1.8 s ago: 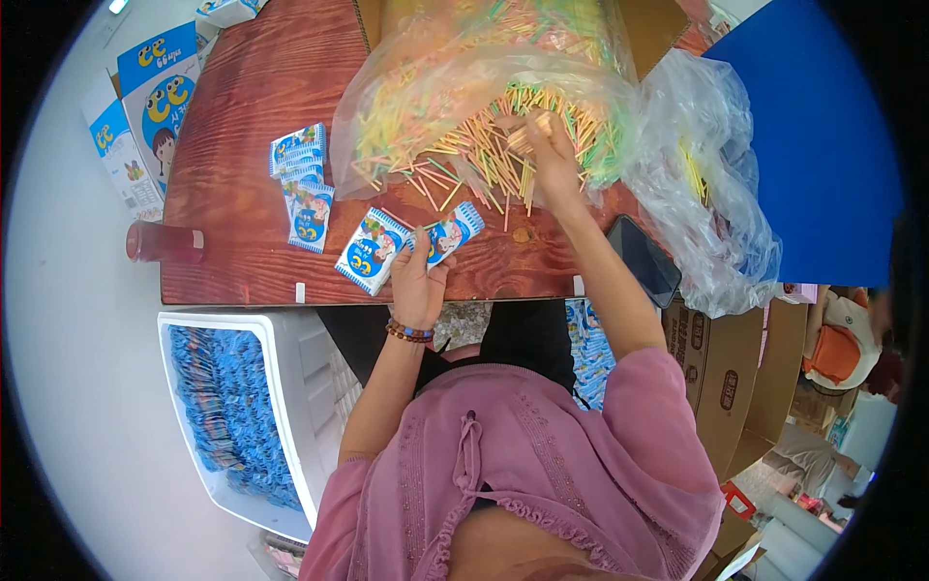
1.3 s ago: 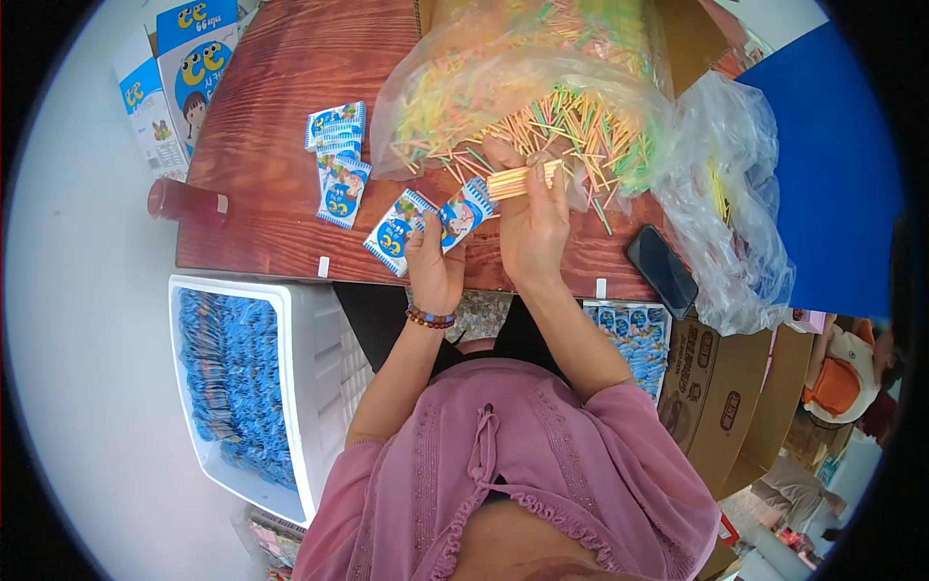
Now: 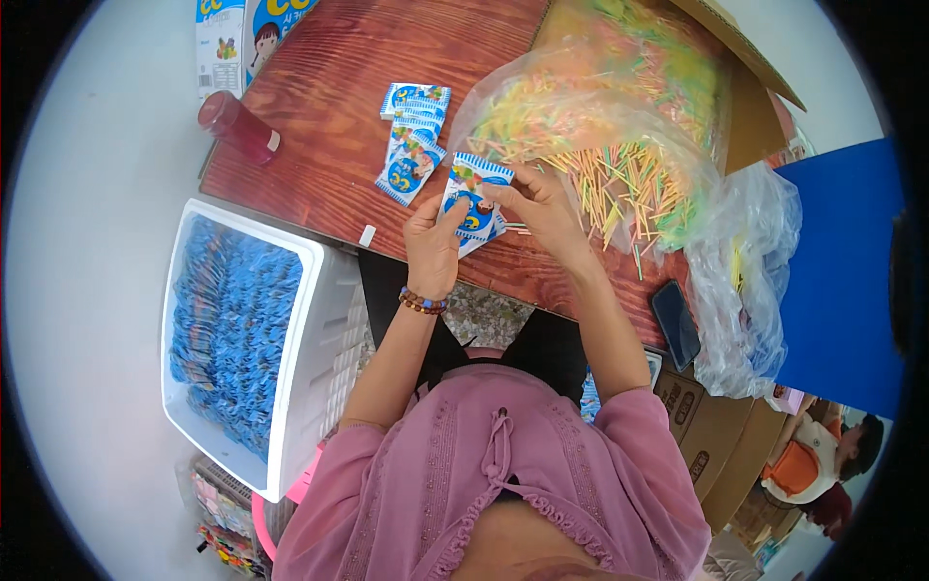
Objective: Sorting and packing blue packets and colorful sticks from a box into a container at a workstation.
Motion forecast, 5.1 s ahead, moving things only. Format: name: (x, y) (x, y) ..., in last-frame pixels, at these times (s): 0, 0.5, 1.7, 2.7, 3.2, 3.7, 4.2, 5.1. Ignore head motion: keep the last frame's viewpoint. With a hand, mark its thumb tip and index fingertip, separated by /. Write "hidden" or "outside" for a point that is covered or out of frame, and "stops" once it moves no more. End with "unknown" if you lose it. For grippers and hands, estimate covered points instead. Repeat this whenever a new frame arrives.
blue and white candy packet: (473, 195) (417, 187) (399, 173) stops
blue and white candy packet: (480, 235) (480, 235) (480, 235) (462, 216) (469, 207) (480, 206) (514, 225) (562, 237)
left hand: (464, 200)/(468, 189) (407, 192)/(406, 180) (415, 203)/(387, 181) (433, 216)/(418, 215) (446, 206)/(435, 208) (457, 200)/(459, 195) (481, 213)/(486, 209) (508, 217)/(518, 224)
right hand: (492, 187)/(485, 195) (439, 170)/(448, 180) (471, 176)/(472, 163) (469, 184)/(469, 178) (488, 183)/(487, 180) (501, 192)/(494, 188) (521, 219)/(514, 215) (560, 252)/(552, 240)

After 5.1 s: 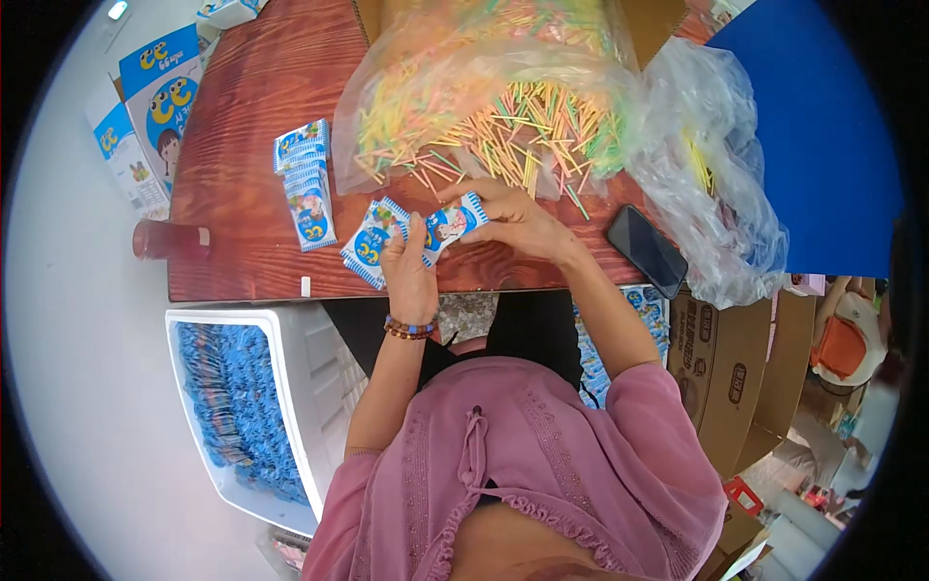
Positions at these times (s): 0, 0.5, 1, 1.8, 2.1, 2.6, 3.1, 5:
blue and white candy packet: (449, 225) (462, 243) (464, 246) (464, 246) (466, 246) (467, 248) (468, 248) hidden
left hand: (413, 219)/(426, 221) (431, 236)/(443, 245) (438, 236)/(450, 247) (437, 239)/(448, 242) stops
right hand: (474, 233)/(461, 224) (560, 108)/(578, 112) (541, 112)/(559, 108) (566, 98)/(578, 103) (610, 88)/(615, 94) (609, 110)/(612, 113) (600, 103)/(590, 90) (547, 123)/(550, 115)

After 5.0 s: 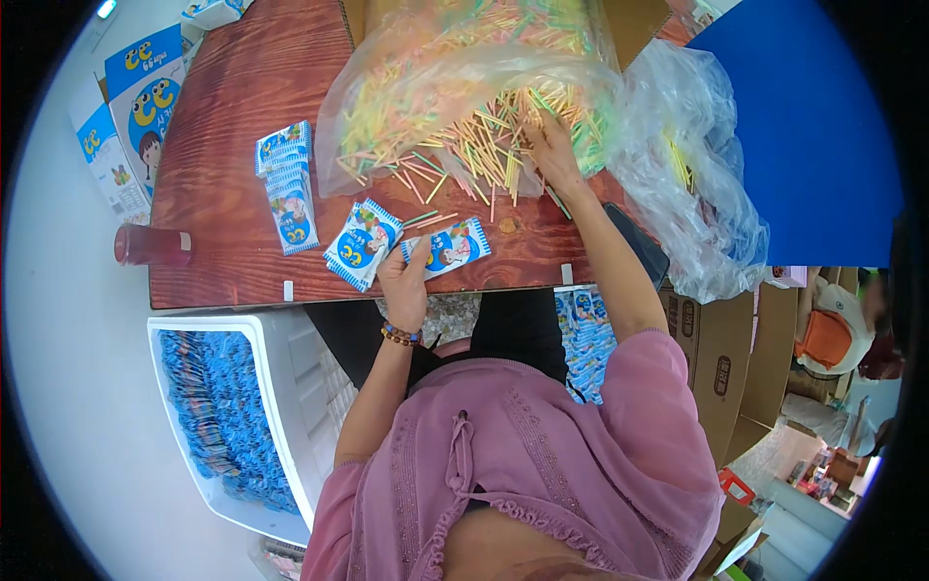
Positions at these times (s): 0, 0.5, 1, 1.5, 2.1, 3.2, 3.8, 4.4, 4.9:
blue and white candy packet: hidden (453, 248) (452, 247) (445, 201) (437, 201) (419, 189) (388, 177) (296, 227) (288, 230)
bunch of colorful candy sticks: hidden (540, 131) (540, 126) (526, 135) (494, 159) (452, 155) hidden hidden hidden
right hand: (529, 124)/(533, 116) (535, 123)/(532, 121) (532, 123)/(529, 119) (537, 121)/(520, 108) (498, 150)/(483, 136) (518, 122)/(480, 111) (402, 160)/(398, 159) (303, 204)/(313, 204) (422, 151)/(438, 151)

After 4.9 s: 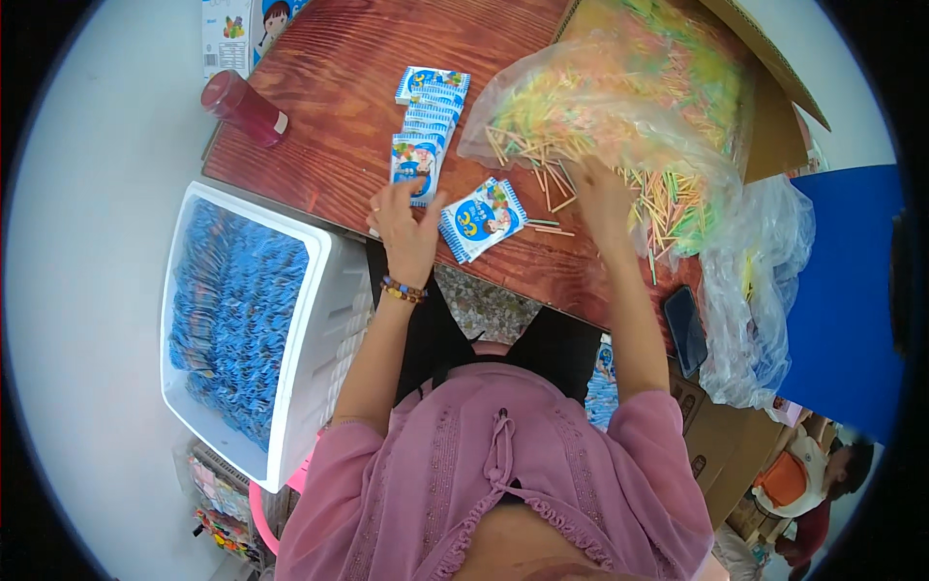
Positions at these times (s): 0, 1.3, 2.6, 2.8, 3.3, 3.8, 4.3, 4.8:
blue and white candy packet: (482, 218) (518, 228) (552, 252) stops
left hand: (441, 199)/(419, 182) (502, 218)/(507, 213) (529, 237)/(535, 242) stops
right hand: (570, 165)/(579, 172) (547, 224)/(545, 228) (673, 197)/(677, 196) (664, 177)/(680, 178) (647, 176)/(660, 178) (672, 176)/(667, 176) (664, 185)/(661, 175) (663, 186)/(663, 178)

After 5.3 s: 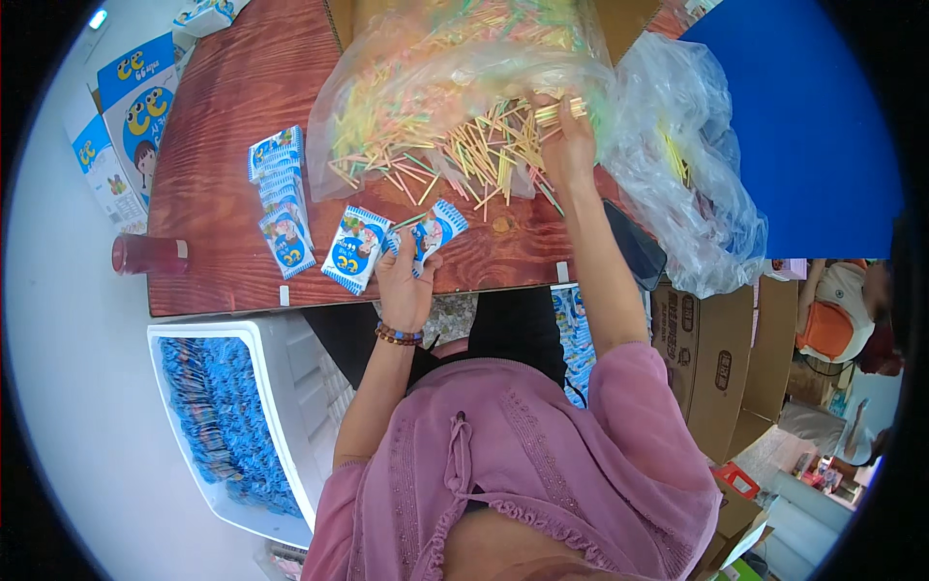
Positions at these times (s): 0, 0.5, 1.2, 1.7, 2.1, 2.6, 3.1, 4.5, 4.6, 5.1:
blue and white candy packet: (431, 232) (438, 217) (429, 213) (417, 218) (407, 221) (404, 223) (380, 226) (296, 230) (297, 229) (291, 246)
bunch of colorful candy sticks: (559, 112) (494, 160) (464, 193) (433, 199) (422, 201) (423, 200) (394, 207) hidden hidden hidden
left hand: (406, 233)/(418, 232) (409, 218)/(423, 218) (402, 213)/(413, 207) (390, 222)/(407, 211) (376, 223)/(399, 213) (373, 228)/(387, 210) (351, 235)/(362, 215) (310, 236)/(263, 224) (309, 236)/(263, 225) (312, 251)/(278, 238)
right hand: (568, 99)/(554, 90) (508, 147)/(483, 130) (461, 189)/(444, 174) (545, 180)/(549, 173) (563, 187)/(567, 187) (491, 186)/(479, 178) (402, 199)/(395, 181) (338, 201)/(340, 185) (358, 212)/(363, 188) (367, 197)/(366, 193)

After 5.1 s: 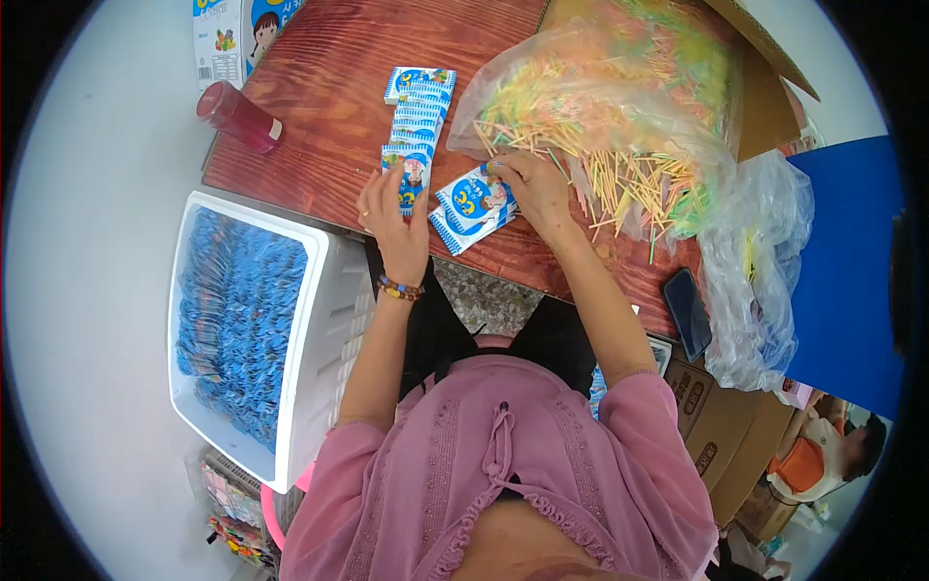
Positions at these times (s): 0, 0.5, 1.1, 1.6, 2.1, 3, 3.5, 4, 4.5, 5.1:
blue and white candy packet: (475, 198) (508, 200) (534, 216) (554, 225) (561, 253) (566, 255) (562, 255) (562, 254) (561, 224) (559, 224)
bunch of colorful candy sticks: hidden hidden hidden hidden hidden hidden (625, 174) (607, 176) (634, 203) (607, 223)
left hand: (425, 193)/(400, 165) (496, 194)/(494, 190) (507, 202)/(511, 202) (515, 206)/(521, 212) (536, 236)/(538, 245) (544, 241)/(544, 244) (542, 240)/(542, 244) (539, 240)/(540, 243) (526, 209)/(535, 215) (527, 207)/(537, 212)
right hand: (499, 169)/(497, 165) (528, 190)/(524, 187) (552, 208)/(550, 214) (564, 245)/(560, 231) (606, 179)/(630, 167) (602, 178)/(607, 177) (620, 173)/(620, 162) (604, 181)/(605, 173) (645, 193)/(642, 182) (617, 220)/(610, 211)

